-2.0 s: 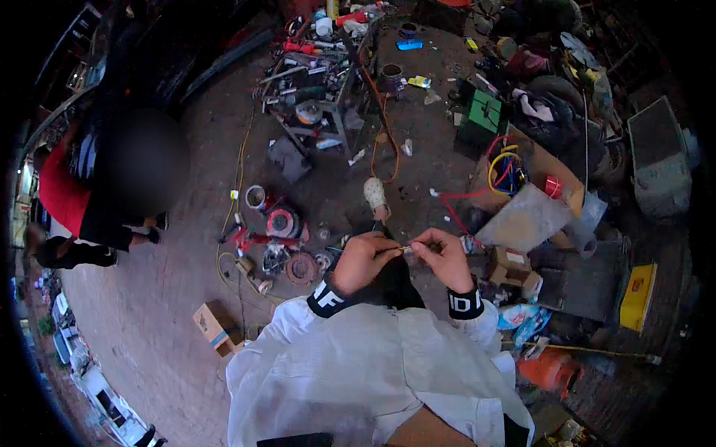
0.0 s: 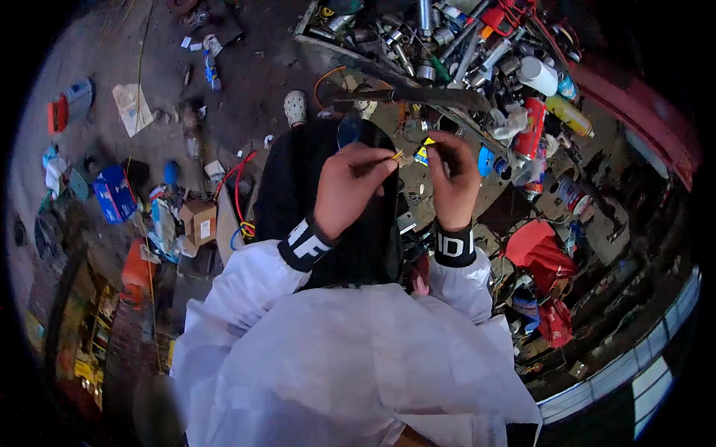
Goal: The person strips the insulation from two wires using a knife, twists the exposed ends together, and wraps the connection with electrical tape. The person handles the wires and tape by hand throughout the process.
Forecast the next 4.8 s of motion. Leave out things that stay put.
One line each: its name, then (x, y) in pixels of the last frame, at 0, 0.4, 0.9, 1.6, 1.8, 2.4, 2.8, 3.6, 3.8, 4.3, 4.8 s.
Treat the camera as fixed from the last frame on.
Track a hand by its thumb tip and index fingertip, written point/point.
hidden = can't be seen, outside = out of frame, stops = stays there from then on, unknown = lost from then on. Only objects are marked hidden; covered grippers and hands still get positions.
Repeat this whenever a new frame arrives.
blue folding LED lamp with yellow wire leads: (349, 132) (346, 134) (347, 130) (358, 129) (367, 126) (360, 124) (362, 125) (367, 122) stops
orange electrical cord: (402, 117) (402, 117) (402, 117) (414, 134) (413, 133) (416, 135) (419, 135) (405, 137) (406, 137) (408, 139) (413, 139)
left hand: (392, 168)/(394, 161) (403, 159)/(403, 149) (410, 159)/(410, 149) (413, 169)/(409, 159) (414, 168)/(409, 162) (410, 163)/(412, 156) stops
right hand: (428, 157)/(433, 140) (420, 163)/(422, 144) (422, 163)/(436, 147) (432, 162)/(433, 161) (429, 165)/(431, 163) (426, 170)/(430, 163) (431, 164)/(421, 168) (426, 176)/(419, 176) (425, 176)/(429, 168) (442, 163)/(426, 180) (428, 168)/(434, 159)

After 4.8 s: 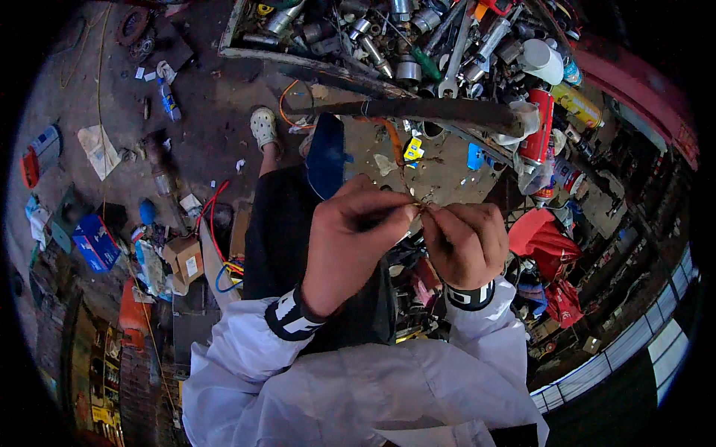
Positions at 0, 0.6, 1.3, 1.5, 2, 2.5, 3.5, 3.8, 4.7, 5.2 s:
left hand: (406, 214)/(409, 203) (402, 214)/(408, 204) (405, 212)/(407, 202) (410, 213)/(413, 204) (402, 211)/(405, 197) (396, 212)/(399, 199) (394, 217)/(397, 203) (395, 220)/(399, 214) (399, 216)/(401, 209) (400, 213)/(398, 201)
right hand: (427, 212)/(438, 205) (426, 210)/(411, 224) (426, 225)/(424, 225) (430, 214)/(444, 209) (432, 206)/(410, 206) (425, 222)/(432, 206) (416, 210)/(392, 203) (415, 213)/(389, 217) (428, 213)/(431, 242) (406, 226)/(420, 208)

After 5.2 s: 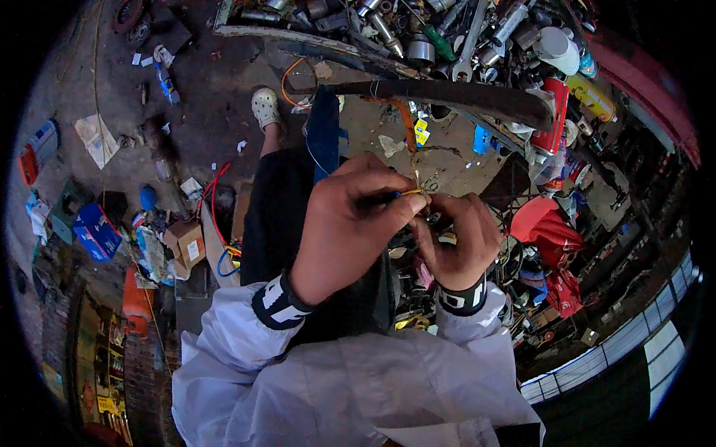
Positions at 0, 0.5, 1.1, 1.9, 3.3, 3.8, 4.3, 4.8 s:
blue folding LED lamp with yellow wire leads: (324, 132) (326, 134) (326, 134) (325, 139) (309, 169) (316, 155) (293, 181) (308, 144)
orange electrical cord: (408, 127) (405, 128) (405, 128) (405, 133) (397, 142) (397, 138) (407, 141) (415, 129)
left hand: (413, 204)/(412, 191) (413, 210)/(419, 202) (410, 204)/(412, 193) (408, 210)/(406, 198) (373, 237)/(393, 215) (359, 240)/(374, 219) (368, 238)/(382, 216) (406, 201)/(420, 182)
right hand: (418, 217)/(434, 199) (433, 225)/(432, 235) (412, 216)/(437, 200) (417, 222)/(421, 211) (423, 220)/(395, 229) (417, 204)/(372, 204) (416, 190)/(388, 199) (454, 171)/(452, 147)

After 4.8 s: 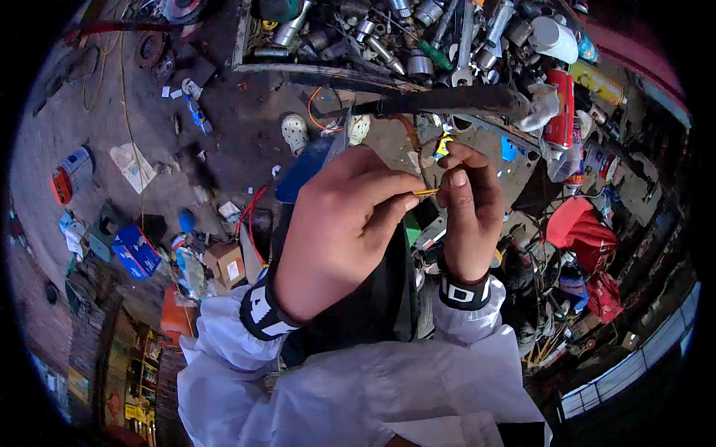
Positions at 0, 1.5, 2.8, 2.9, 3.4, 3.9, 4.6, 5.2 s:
blue folding LED lamp with yellow wire leads: (315, 160) (261, 184) (292, 175) (291, 173) (297, 172) (291, 163) (299, 161) (298, 170)
orange electrical cord: (413, 139) (383, 144) (390, 154) (390, 153) (392, 149) (390, 147) (395, 144) (389, 146)
left hand: (405, 202)/(415, 184) (342, 207)/(341, 193) (381, 208)/(374, 201) (379, 209)/(374, 198) (386, 210)/(383, 196) (384, 207)/(374, 200) (387, 207)/(387, 193) (390, 202)/(385, 187)
right hand: (452, 173)/(451, 151) (382, 201)/(373, 181) (409, 212)/(409, 193) (405, 211)/(408, 187) (426, 187)/(414, 221) (423, 179)/(407, 217) (415, 204)/(415, 212) (423, 191)/(432, 168)

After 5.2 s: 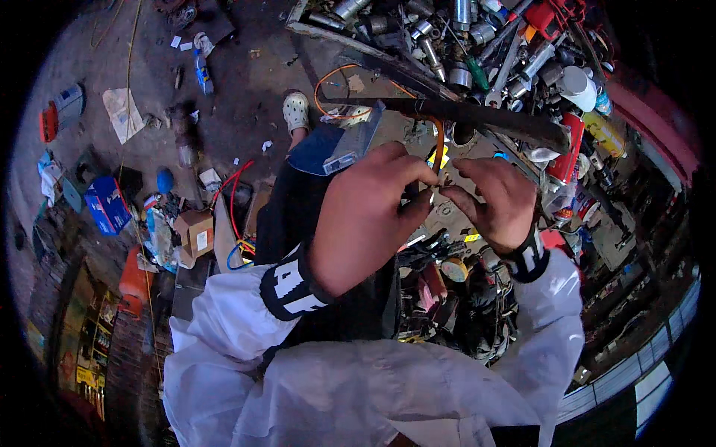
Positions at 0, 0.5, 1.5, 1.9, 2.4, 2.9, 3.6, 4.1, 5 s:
blue folding LED lamp with yellow wire leads: (340, 144) (344, 144) (349, 138) (360, 135) (358, 133) (362, 128) (372, 132) (365, 133) (368, 140)
orange electrical cord: (440, 145) (442, 147) (446, 151) (450, 148) (448, 146) (450, 141) (459, 147) (453, 147) (452, 151)
left hand: (426, 199)/(428, 182) (425, 197)/(432, 183) (433, 208)/(436, 192) (442, 207)/(453, 189) (438, 200)/(450, 184) (442, 198)/(455, 176) (458, 203)/(463, 185) (449, 201)/(455, 186) (444, 209)/(447, 196)
right hand: (449, 195)/(463, 176) (471, 183)/(442, 198) (448, 210)/(454, 206) (474, 229)/(473, 220) (472, 209)/(457, 219) (463, 196)/(457, 209) (494, 210)/(490, 198) (485, 197)/(462, 195) (472, 214)/(470, 203)

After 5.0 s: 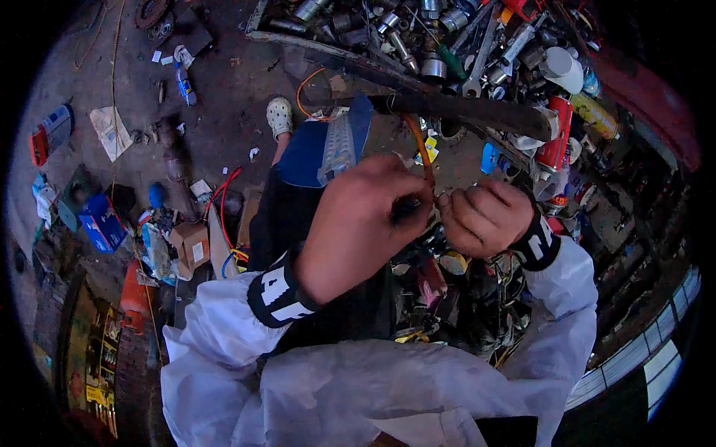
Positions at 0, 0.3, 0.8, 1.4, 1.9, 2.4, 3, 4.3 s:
right hand: (451, 211)/(447, 200) (436, 221)/(430, 208) (438, 221)/(440, 215) (449, 203)/(435, 220) (435, 217)/(436, 222) (442, 211)/(441, 193) (434, 219)/(431, 223) (429, 210)/(426, 223)

